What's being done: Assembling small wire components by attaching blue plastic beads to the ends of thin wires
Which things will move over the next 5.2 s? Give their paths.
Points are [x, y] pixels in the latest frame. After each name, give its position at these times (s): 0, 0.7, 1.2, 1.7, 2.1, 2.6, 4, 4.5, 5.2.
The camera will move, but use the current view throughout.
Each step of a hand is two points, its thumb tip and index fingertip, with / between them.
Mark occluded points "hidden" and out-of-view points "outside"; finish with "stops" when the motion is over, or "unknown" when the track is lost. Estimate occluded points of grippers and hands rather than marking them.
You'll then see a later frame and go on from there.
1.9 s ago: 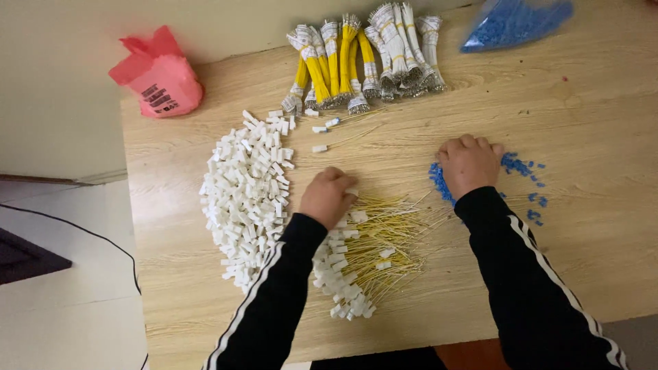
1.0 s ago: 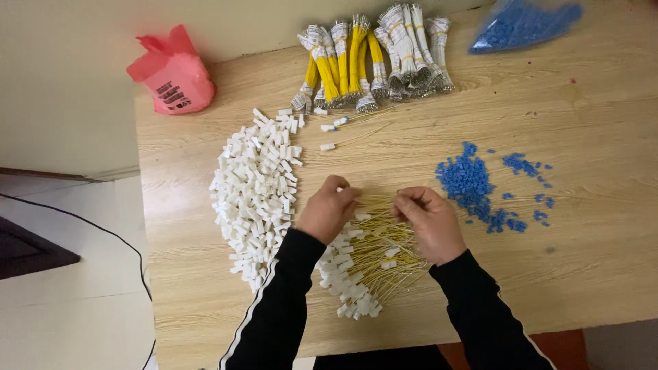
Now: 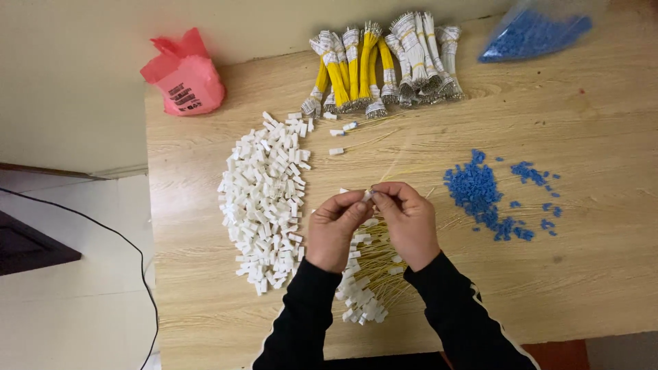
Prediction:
yellow wire with white connector: [367, 195] [377, 194] [378, 187] [336, 139] stops
blue plastic bead: [372, 192] [381, 190] [380, 187] [344, 140] stops
left hand: [366, 206]/[362, 195] [372, 202]/[372, 196] [374, 192]/[374, 186] [348, 167]/[348, 150] [358, 206]/[355, 193] [359, 197]/[357, 184] [338, 191]/[348, 182] [343, 193]/[350, 185] [369, 201]/[366, 187]
right hand: [381, 193]/[378, 188] [393, 195]/[386, 186] [391, 191]/[386, 181] [443, 177]/[453, 168] [445, 176]/[452, 170] [457, 179]/[461, 172] [454, 194]/[460, 189] [452, 193]/[458, 189] [389, 191]/[382, 187]

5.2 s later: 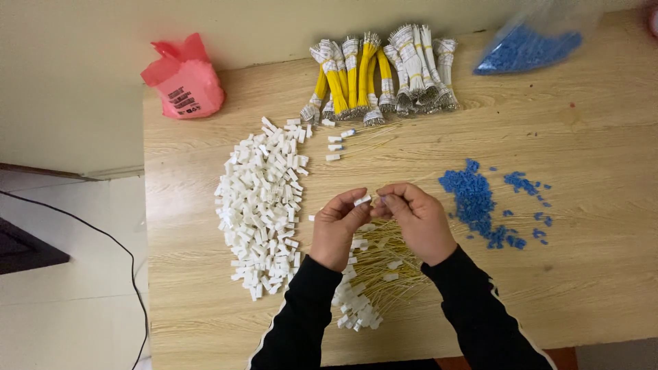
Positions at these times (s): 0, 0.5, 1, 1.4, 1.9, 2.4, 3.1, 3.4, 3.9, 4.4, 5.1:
yellow wire with white connector: [362, 200] [365, 198] [374, 198] [374, 192] [342, 161] [333, 152] stops
yellow wire with white connector: hidden hidden hidden hidden hidden [353, 208] [325, 225] [322, 218] [349, 207] [350, 203] [371, 206]
blue plastic bead: [382, 199] [379, 192] [379, 191] [377, 189] [346, 162] [340, 151] stops
blue plastic bead: hidden hidden hidden hidden hidden hidden [404, 213] [387, 213] [386, 213] [385, 213] [379, 201]
left hand: [366, 206]/[363, 192] [367, 204]/[364, 190] [382, 205]/[377, 190] [379, 199]/[373, 186] [342, 167]/[341, 158] [356, 215]/[357, 199] [326, 235]/[331, 219] [323, 230]/[325, 216] [340, 212]/[344, 201] [355, 206]/[353, 193] [373, 215]/[369, 199]
right hand: [386, 196]/[379, 192] [381, 195]/[384, 190] [390, 193]/[386, 188] [385, 191]/[380, 186] [438, 209]/[440, 199] [452, 214]/[458, 210] [406, 216]/[402, 207] [392, 216]/[387, 207] [390, 219]/[384, 205] [386, 217]/[382, 207] [380, 207]/[381, 195]

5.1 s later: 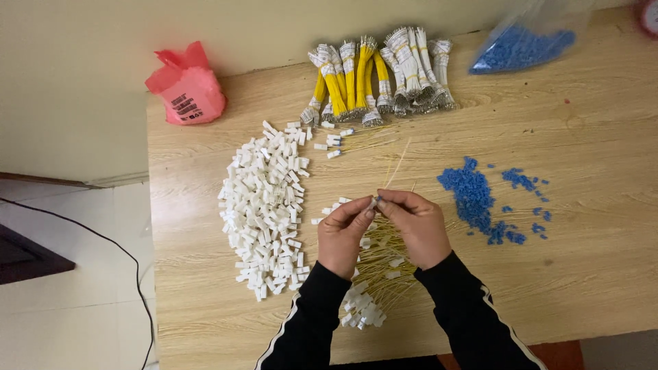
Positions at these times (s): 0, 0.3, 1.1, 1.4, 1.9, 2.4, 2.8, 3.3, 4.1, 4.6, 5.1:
yellow wire with white connector: [371, 205] [375, 203] [375, 188] [340, 152] [336, 159] stops
yellow wire with white connector: hidden hidden hidden hidden [345, 209] [347, 203] [347, 202] [339, 209] [358, 200] [357, 196] [358, 192]
blue plastic bead: [378, 199] [377, 198] [376, 189] [344, 152] hidden hidden hidden hidden hidden hidden hidden
left hand: [374, 212]/[369, 198] [377, 210]/[373, 197] [372, 192]/[371, 184] [342, 157]/[340, 147] [348, 218]/[349, 204] [348, 208]/[350, 203] [345, 209]/[350, 199] [343, 211]/[350, 198] [363, 203]/[359, 194] [357, 202]/[356, 187] [358, 198]/[358, 186]
right hand: [380, 204]/[380, 193] [381, 202]/[380, 192] [387, 198]/[379, 182] [436, 179]/[438, 169] [439, 176]/[442, 169] [439, 178]/[447, 164] [442, 181]/[451, 174] [441, 174]/[448, 169] [382, 200]/[388, 189] [375, 199]/[377, 187] [373, 193]/[381, 188]

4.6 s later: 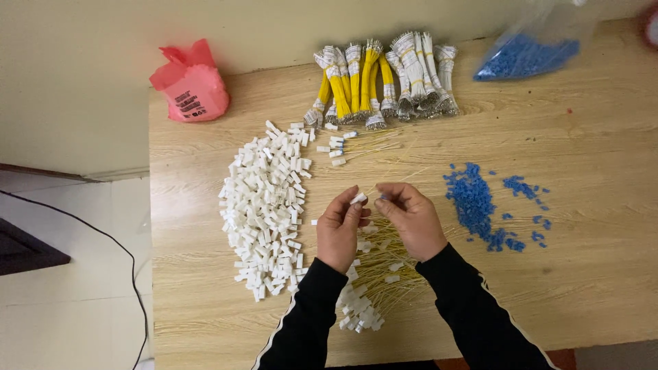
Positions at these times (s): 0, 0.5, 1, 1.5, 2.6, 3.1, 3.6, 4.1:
yellow wire with white connector: [358, 198] [359, 194] [360, 193] [349, 190] [351, 193] [362, 194] [363, 190] [366, 187]
blue plastic bead: [385, 196] [378, 189] [367, 188] hidden [368, 190] stops
right hand: [376, 202]/[379, 190] [374, 196]/[383, 191] [369, 189]/[372, 186] [366, 193]/[363, 189] [371, 193]/[370, 189] [375, 188]/[370, 185] stops

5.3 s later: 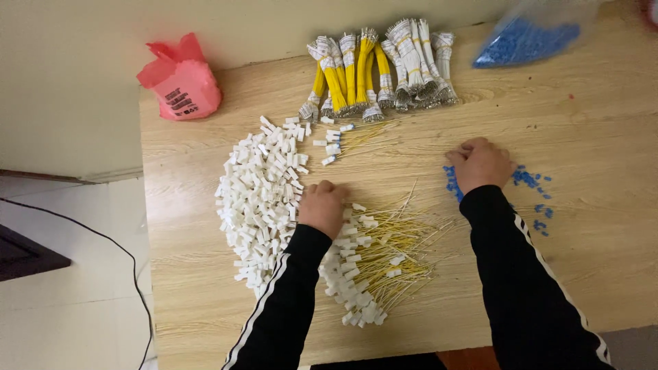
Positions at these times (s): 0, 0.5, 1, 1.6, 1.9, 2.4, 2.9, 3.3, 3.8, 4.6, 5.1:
yellow wire with white connector: hidden [345, 202] [334, 195] [346, 198] [359, 195] [364, 199] [364, 193] [366, 187] [336, 165] stops
blue plastic bead: hidden [429, 164] [392, 183] [380, 208] [373, 189] [374, 189] [373, 188] [369, 184] [342, 164] stops
blue plastic bead: hidden hidden hidden hidden hidden hidden hidden hidden hidden [415, 180] [385, 195]
left hand: [344, 207]/[348, 198] [338, 205]/[344, 200] [338, 197]/[345, 186] [341, 195]/[348, 182] [360, 196]/[359, 182] [370, 204]/[367, 187] [366, 197]/[363, 183] [361, 189]/[363, 179] [335, 170]/[331, 152] [341, 211]/[337, 202] [343, 199]/[343, 193]
right hand: [454, 155]/[467, 150] [430, 162]/[429, 161] [399, 178]/[402, 179] [384, 196]/[389, 195] [379, 187]/[375, 182] [380, 189]/[378, 185] [386, 185]/[374, 181] [378, 186]/[367, 181] [443, 179]/[454, 167] [415, 181]/[421, 177] [389, 197]/[384, 190]

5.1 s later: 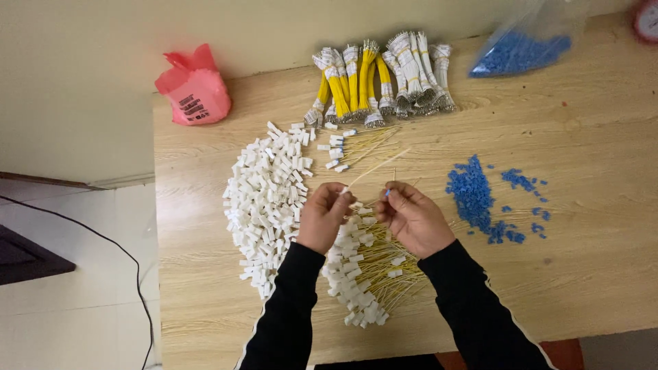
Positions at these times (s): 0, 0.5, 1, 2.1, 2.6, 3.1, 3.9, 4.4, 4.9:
yellow wire with white connector: [344, 191] [358, 193] [371, 190] [343, 171] stops
yellow wire with white connector: hidden hidden hidden [365, 211] [365, 211] [370, 213] [374, 214] [337, 207] [330, 210]
blue plastic bead: [388, 192] [380, 191] [373, 185] [349, 168] stops
left hand: [348, 196]/[347, 190] [351, 194]/[355, 185] [373, 199]/[371, 187] [336, 176]/[334, 156] [359, 211]/[359, 204] [374, 225]/[369, 211] [377, 223]/[377, 212] [339, 211]/[335, 207] [333, 219]/[325, 213]
right hand: [392, 193]/[387, 186] [383, 194]/[379, 186] [380, 187]/[376, 180] [446, 178]/[459, 168] [451, 173]/[459, 171] [444, 190]/[457, 179] [446, 199]/[450, 188] [457, 186]/[461, 177] [436, 196]/[443, 191]

